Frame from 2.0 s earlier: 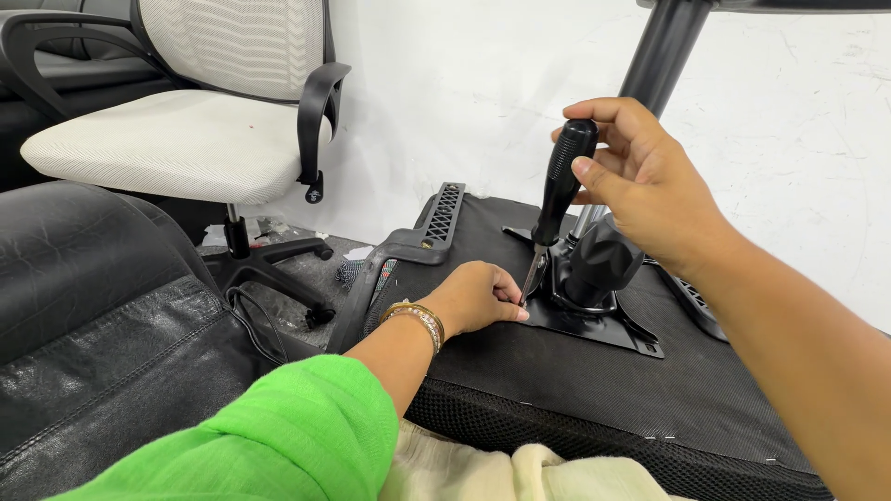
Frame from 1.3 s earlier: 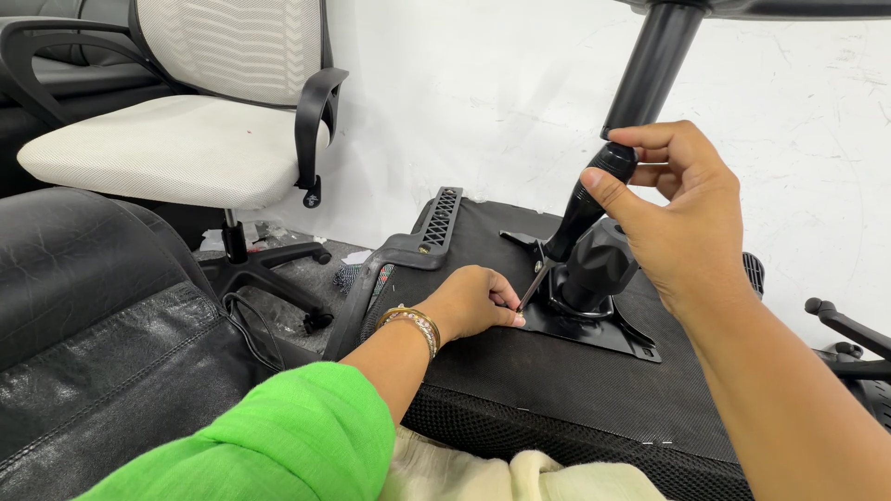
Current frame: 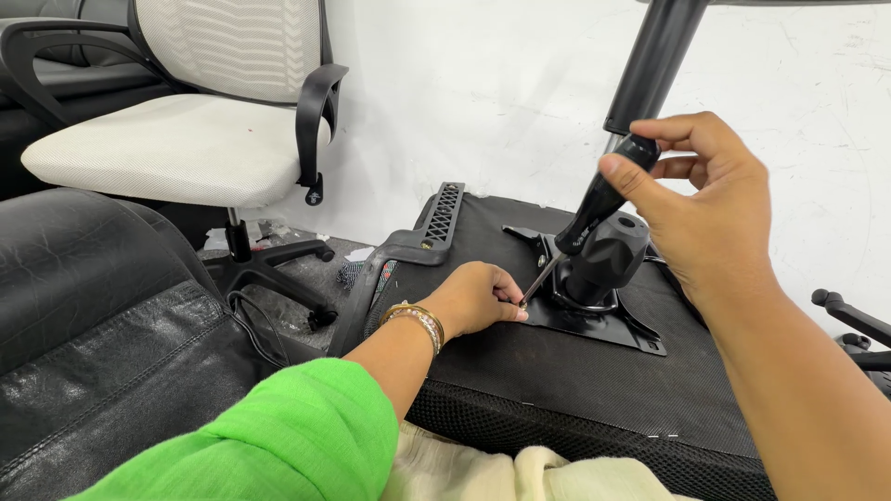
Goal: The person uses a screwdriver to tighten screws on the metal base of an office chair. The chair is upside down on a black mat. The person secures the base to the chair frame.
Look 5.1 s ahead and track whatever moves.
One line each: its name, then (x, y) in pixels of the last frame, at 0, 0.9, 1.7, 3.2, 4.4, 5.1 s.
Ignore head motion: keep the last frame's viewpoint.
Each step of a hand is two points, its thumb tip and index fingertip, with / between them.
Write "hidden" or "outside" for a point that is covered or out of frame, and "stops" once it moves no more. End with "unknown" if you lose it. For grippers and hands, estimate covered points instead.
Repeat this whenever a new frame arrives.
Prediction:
black-handled screwdriver: (589, 216) (589, 215) (579, 209) (580, 208) (597, 184) (627, 202)
small brass screw: (519, 306) (522, 306) (524, 305) (525, 305) (526, 282) (517, 265)
left hand: (525, 319)/(515, 306) (527, 320)/(517, 306) (529, 320)/(513, 311) (530, 318)/(518, 306) (535, 294)/(519, 283) (521, 272)/(511, 272)
right hand: (608, 171)/(631, 139) (600, 167)/(632, 133) (599, 169)/(615, 123) (604, 147)/(617, 111) (629, 124)/(647, 85) (690, 154)/(712, 142)

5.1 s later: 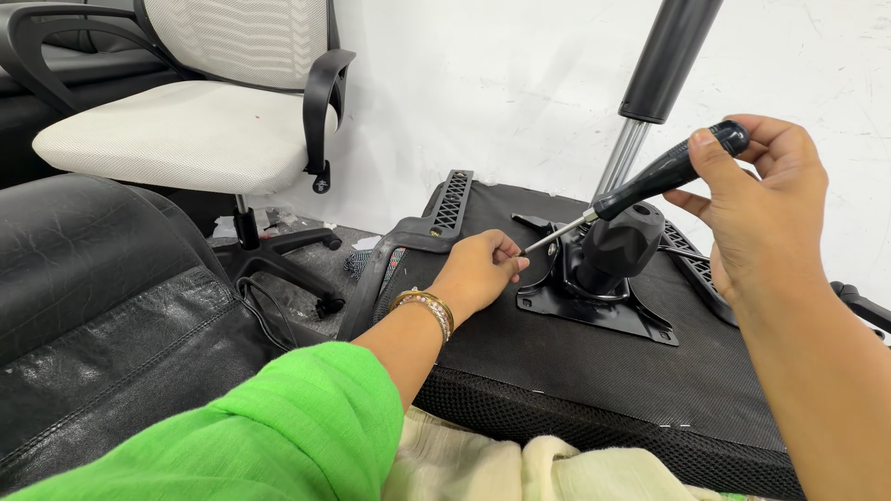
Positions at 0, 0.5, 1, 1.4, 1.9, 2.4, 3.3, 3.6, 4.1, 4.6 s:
black-handled screwdriver: (635, 189) (753, 189) (765, 217) (773, 238) (724, 148) (627, 167) (589, 125) (532, 143) (529, 150) (534, 151)
left hand: (525, 262)/(515, 262) (512, 254)/(509, 259) (503, 251)/(508, 260) (502, 246)/(506, 262) (501, 248)/(512, 255) (502, 243)/(511, 251) (492, 240)/(508, 234) (491, 234)/(501, 231) (496, 235)/(499, 230) (498, 237)/(503, 232)
right hand: (702, 139)/(725, 127) (849, 140)/(843, 135) unknown

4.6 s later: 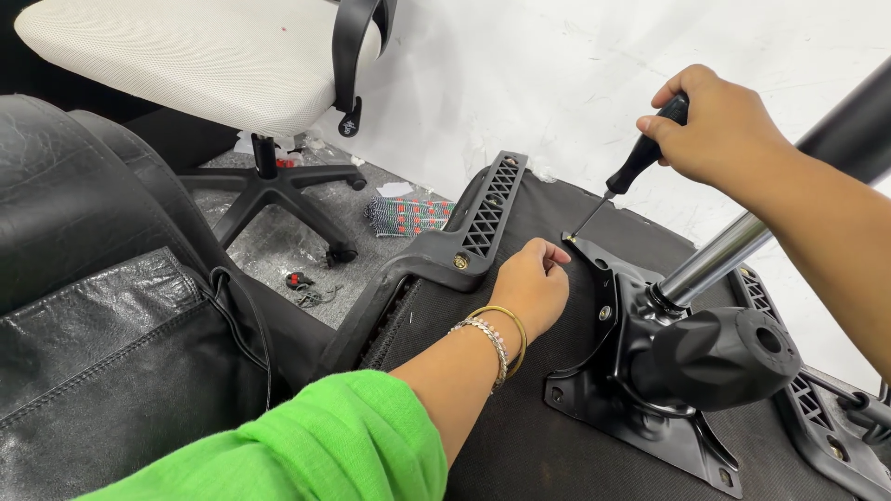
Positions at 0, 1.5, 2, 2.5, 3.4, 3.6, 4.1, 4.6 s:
right hand: (645, 126)/(666, 108) (656, 153)/(667, 123) (646, 139)/(699, 99) (663, 133)/(698, 95) (677, 124)/(705, 89) (666, 118)/(704, 94) (675, 117)/(697, 96) (683, 116)/(702, 90)

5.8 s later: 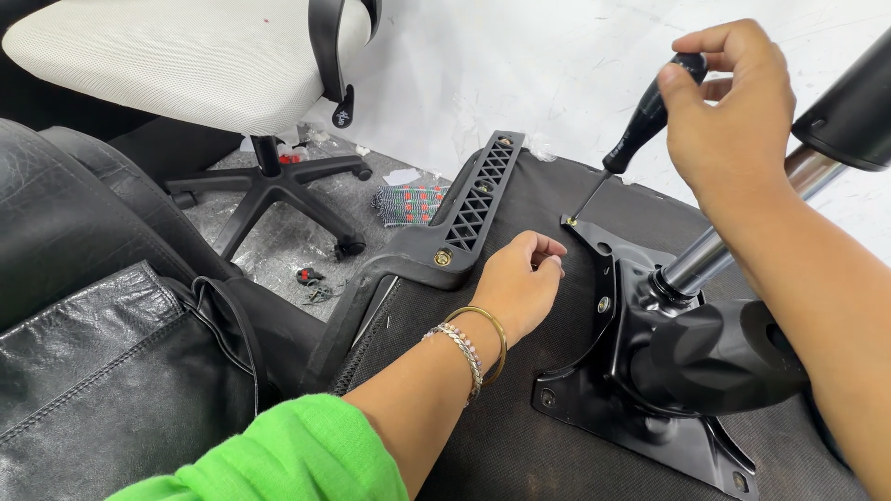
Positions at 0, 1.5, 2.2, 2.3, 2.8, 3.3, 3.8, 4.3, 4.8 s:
right hand: (667, 78)/(688, 52) (684, 74)/(700, 43) (655, 83)/(693, 51) (670, 80)/(695, 49) (662, 78)/(711, 49) stops

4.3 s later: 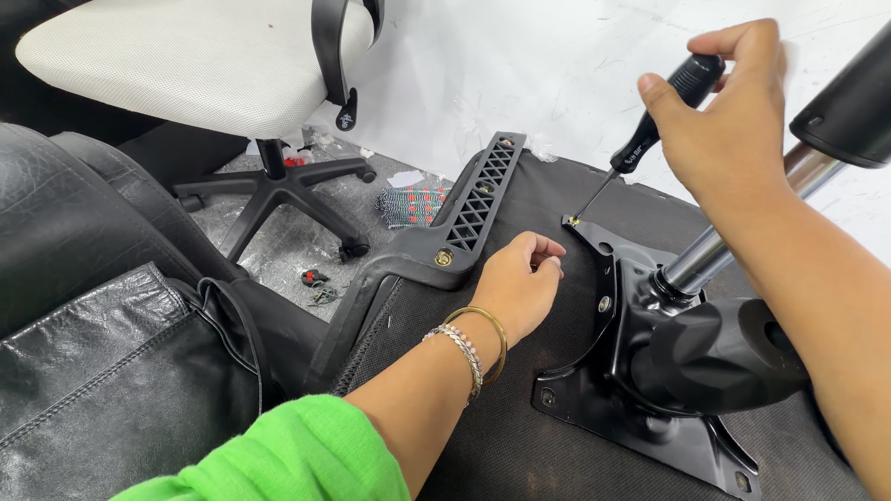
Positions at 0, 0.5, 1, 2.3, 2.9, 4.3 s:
right hand: (658, 88)/(702, 49) (676, 80)/(708, 47) (670, 82)/(704, 51) (665, 82)/(676, 54) (672, 81)/(697, 39) (679, 77)/(702, 41)

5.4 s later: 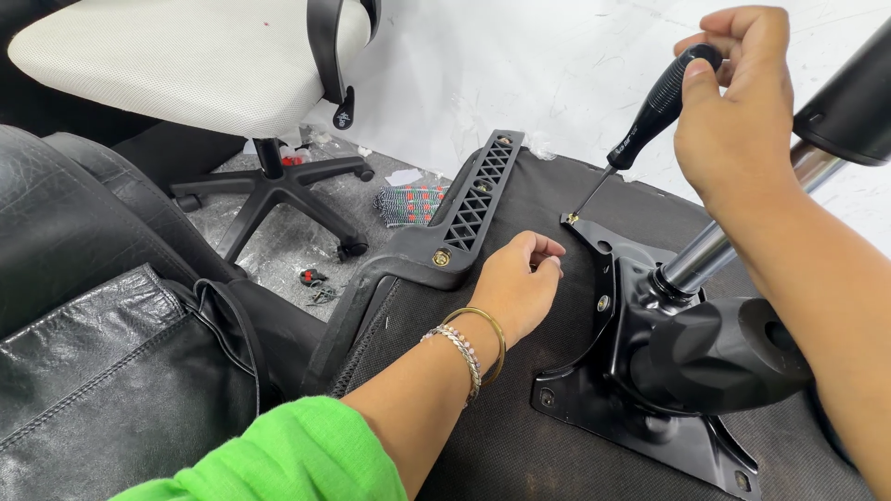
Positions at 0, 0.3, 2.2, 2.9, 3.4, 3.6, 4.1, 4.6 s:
right hand: (693, 66)/(701, 37) (650, 69)/(684, 45) (650, 88)/(677, 47) (650, 90)/(681, 47) (655, 82)/(680, 51) (663, 77)/(679, 46) (665, 78)/(678, 51) (665, 77)/(681, 40)

